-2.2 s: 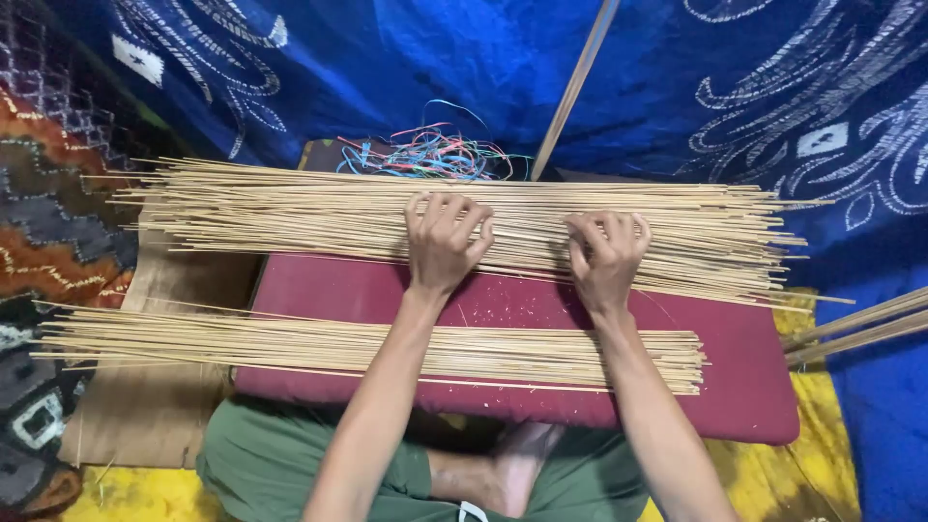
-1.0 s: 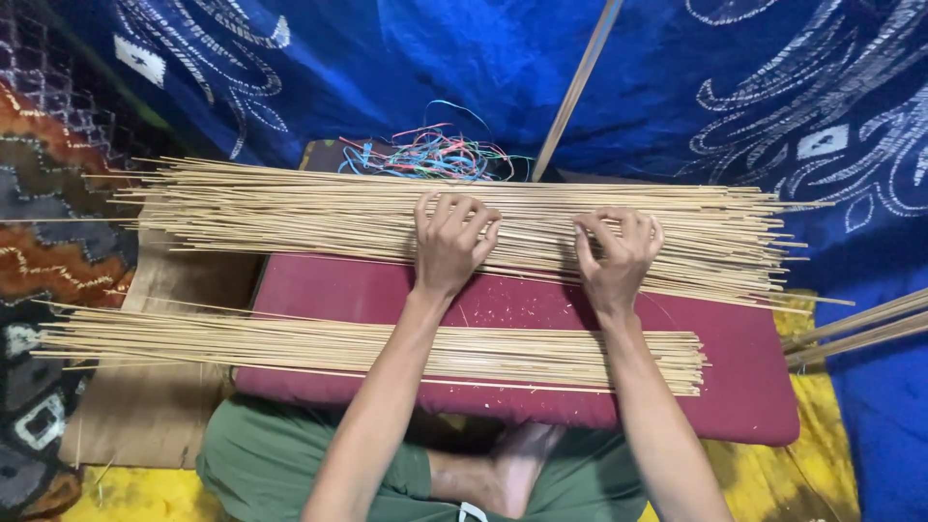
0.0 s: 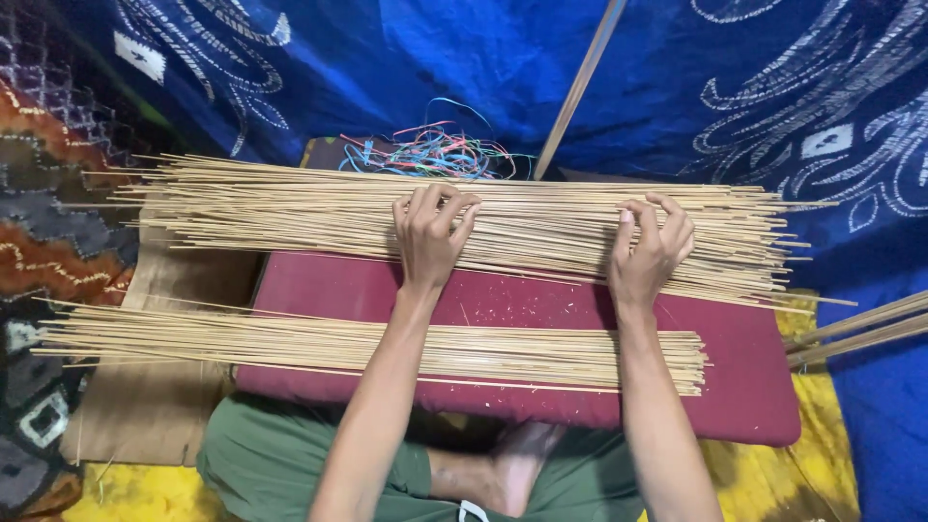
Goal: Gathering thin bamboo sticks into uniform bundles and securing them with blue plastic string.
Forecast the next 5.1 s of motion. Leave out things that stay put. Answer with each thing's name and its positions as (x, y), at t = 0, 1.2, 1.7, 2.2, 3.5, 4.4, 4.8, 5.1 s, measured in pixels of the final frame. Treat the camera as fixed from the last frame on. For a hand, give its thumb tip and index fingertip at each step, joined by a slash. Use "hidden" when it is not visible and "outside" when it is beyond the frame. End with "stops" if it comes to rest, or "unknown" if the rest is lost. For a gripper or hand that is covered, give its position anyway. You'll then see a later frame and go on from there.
single thin bamboo stick: (428, 204) (459, 199) (488, 211) (480, 208) hidden hidden hidden hidden
left hand: (474, 207)/(476, 203) (452, 195)/(453, 189) (490, 212)/(493, 210) (501, 211)/(505, 208) (432, 344)/(430, 334) (481, 255)/(480, 247) (482, 241)/(482, 239) (465, 226)/(468, 222)
right hand: (625, 214)/(620, 210) (629, 214)/(630, 211) (562, 227)/(559, 221) (565, 229)/(559, 222) (561, 350)/(556, 330) (552, 266)/(553, 252) (560, 250)/(557, 245) (577, 239)/(568, 235)

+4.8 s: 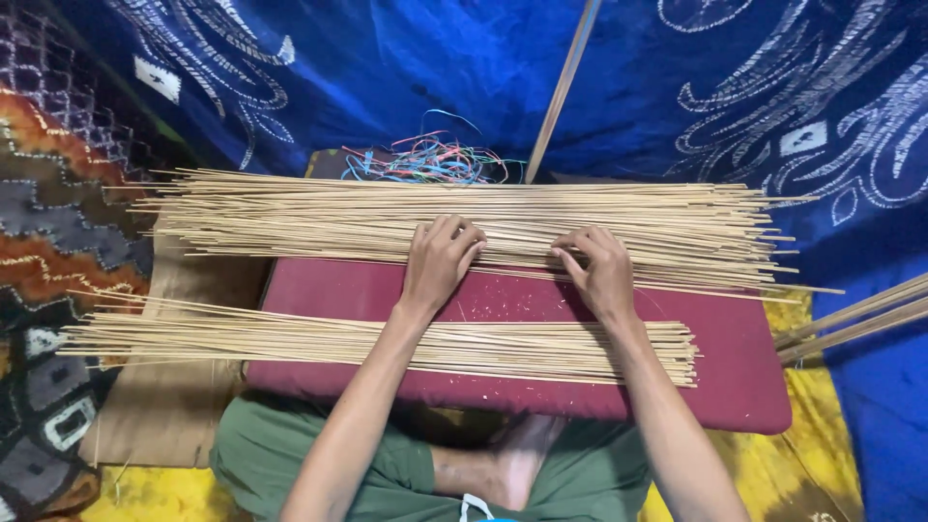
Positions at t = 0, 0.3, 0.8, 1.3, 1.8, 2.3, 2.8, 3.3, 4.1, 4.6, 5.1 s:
single thin bamboo stick: (464, 239) (456, 225) (358, 224) (361, 220) (451, 243) (560, 236) (571, 262) (460, 243) (380, 261) (368, 255) (410, 234)
left hand: (481, 245)/(481, 243) (464, 231)/(466, 227) (488, 235)/(490, 234) (411, 222)/(412, 225) (490, 250)/(492, 249) (382, 231)/(389, 230) (448, 250)/(450, 250) (462, 247)/(462, 245) (520, 266)/(522, 260) (504, 252)/(504, 250) (450, 235)/(454, 232)
right hand: (557, 253)/(554, 247) (573, 240)/(564, 237) (556, 247)/(555, 243) (632, 239)/(627, 236) (538, 259)/(537, 252) (645, 243)/(640, 240) (513, 257)/(510, 251) (551, 252)/(547, 248) (533, 267)/(528, 264) (580, 260)/(578, 240) (619, 243)/(611, 239)

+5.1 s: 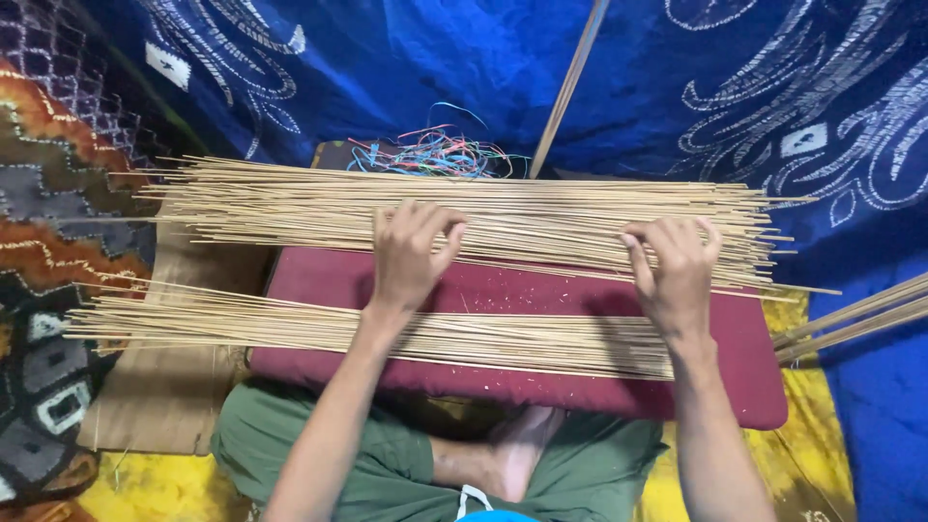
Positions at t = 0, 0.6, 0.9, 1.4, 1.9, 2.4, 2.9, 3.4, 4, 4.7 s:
single thin bamboo stick: (420, 223) (493, 245) (566, 235) (507, 253) (431, 241) (373, 243) (348, 257) (389, 257) (553, 249) (547, 258)
left hand: (461, 226)/(465, 223) (515, 247)/(517, 243) (364, 219)/(367, 215) (504, 253)/(501, 253) (443, 241)/(441, 240) (439, 242)/(440, 243) (499, 273)/(501, 268) (349, 261)/(351, 254) (393, 246)/(395, 244) (455, 249)/(453, 245)
right hand: (627, 238)/(620, 234) (547, 256)/(541, 250) (650, 247)/(647, 248) (528, 263)/(523, 257) (593, 256)/(588, 252) (627, 257)/(621, 254) (559, 282)/(551, 274) (659, 291)/(650, 278) (628, 256)/(619, 249) (555, 260)/(550, 258)

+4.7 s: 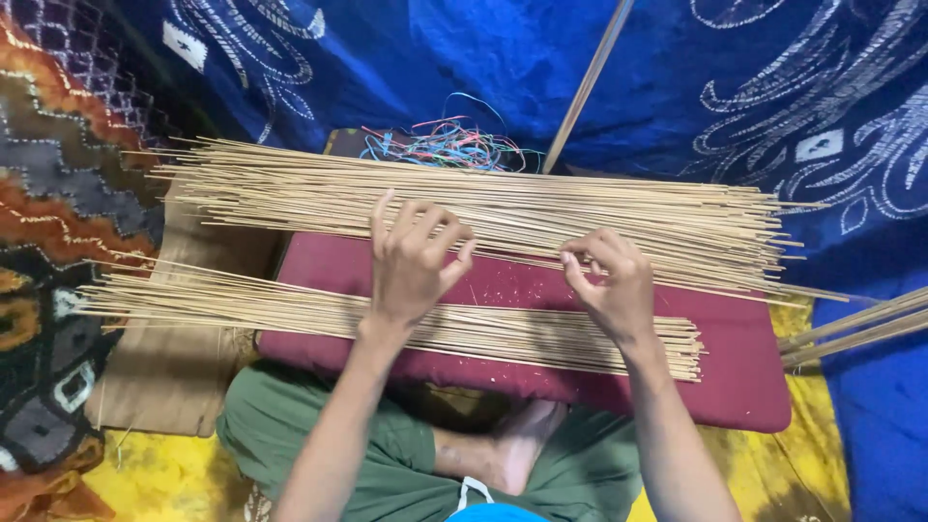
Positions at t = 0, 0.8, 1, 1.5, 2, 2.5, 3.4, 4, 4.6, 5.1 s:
single thin bamboo stick: (558, 252) (437, 241) (402, 235) (359, 214) (391, 228) (434, 218) (400, 271) hidden hidden hidden
left hand: (466, 240)/(465, 236) (527, 255)/(523, 254) (496, 245)/(490, 242) (500, 236)/(500, 235) (505, 236)/(503, 238) (372, 219)/(379, 211) (364, 274)/(366, 270) (437, 359)/(440, 311) (446, 335)/(445, 303) (482, 266)/(501, 209)
right hand: (566, 255)/(561, 253) (542, 258)/(537, 255) (569, 253)/(564, 249) (572, 252)/(568, 250) (581, 249)/(583, 246) (685, 242)/(686, 236) (608, 302)/(602, 295) (548, 363)/(561, 305) (557, 353)/(558, 318) (578, 279)/(580, 215)

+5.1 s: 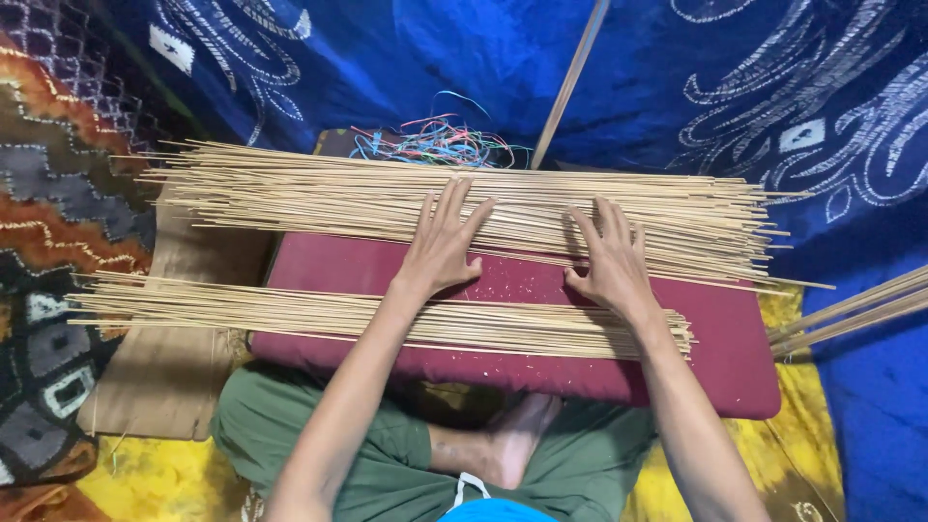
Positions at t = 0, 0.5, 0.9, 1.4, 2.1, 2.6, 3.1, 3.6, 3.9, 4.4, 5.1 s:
large pile of bamboo sticks: (468, 210) (475, 207) (475, 203) (476, 203) (477, 204) (482, 199) (482, 200) (478, 193) stops
left hand: (474, 262)/(490, 204) (492, 201)/(491, 173) (484, 191)/(490, 171) (510, 264)/(513, 253) (521, 240)/(533, 184) (520, 204)/(526, 167) (515, 227)/(532, 167) (518, 198)/(514, 169) (514, 227)/(523, 165) (529, 197)/(518, 168) (525, 205)/(522, 153)
right hand: (568, 272)/(568, 208) (579, 199)/(577, 192) (571, 250)/(569, 184) (577, 202)/(573, 189) (574, 210)/(570, 189) (564, 239)/(563, 169) (574, 202)/(568, 174) (565, 218)/(553, 179) (551, 198)/(552, 182) (552, 235)/(551, 169) (535, 218)/(546, 170)

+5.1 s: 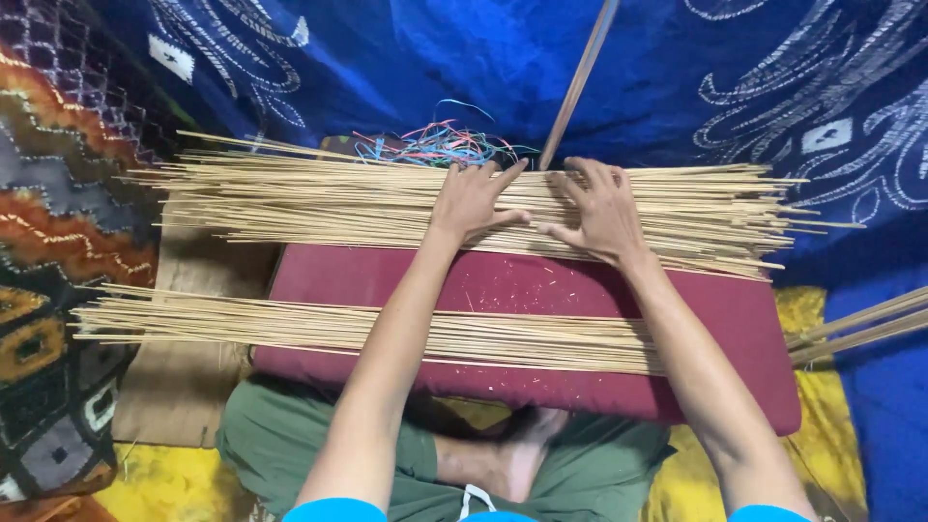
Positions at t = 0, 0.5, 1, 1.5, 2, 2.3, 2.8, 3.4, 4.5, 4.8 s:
single thin bamboo stick: hidden hidden (464, 183) (443, 169) (348, 225) (350, 226) (384, 245) (464, 262) (590, 266) (603, 274)
left hand: (528, 215)/(526, 161) (522, 213)/(523, 201) (514, 192)/(510, 191) (410, 172)/(413, 168) (494, 226)/(492, 227) (446, 229)/(446, 228) (460, 248)/(460, 245) (472, 266)/(472, 265) (403, 270)/(408, 268) (472, 283)/(478, 283)
right hand: (539, 228)/(550, 178) (550, 212)/(541, 183) (575, 193)/(575, 193) (644, 187)/(639, 181) (563, 227)/(559, 218) (618, 231)/(613, 226) (617, 250)/(614, 248) (562, 265)/(560, 263) (595, 270)/(587, 264) (520, 284)/(511, 278)

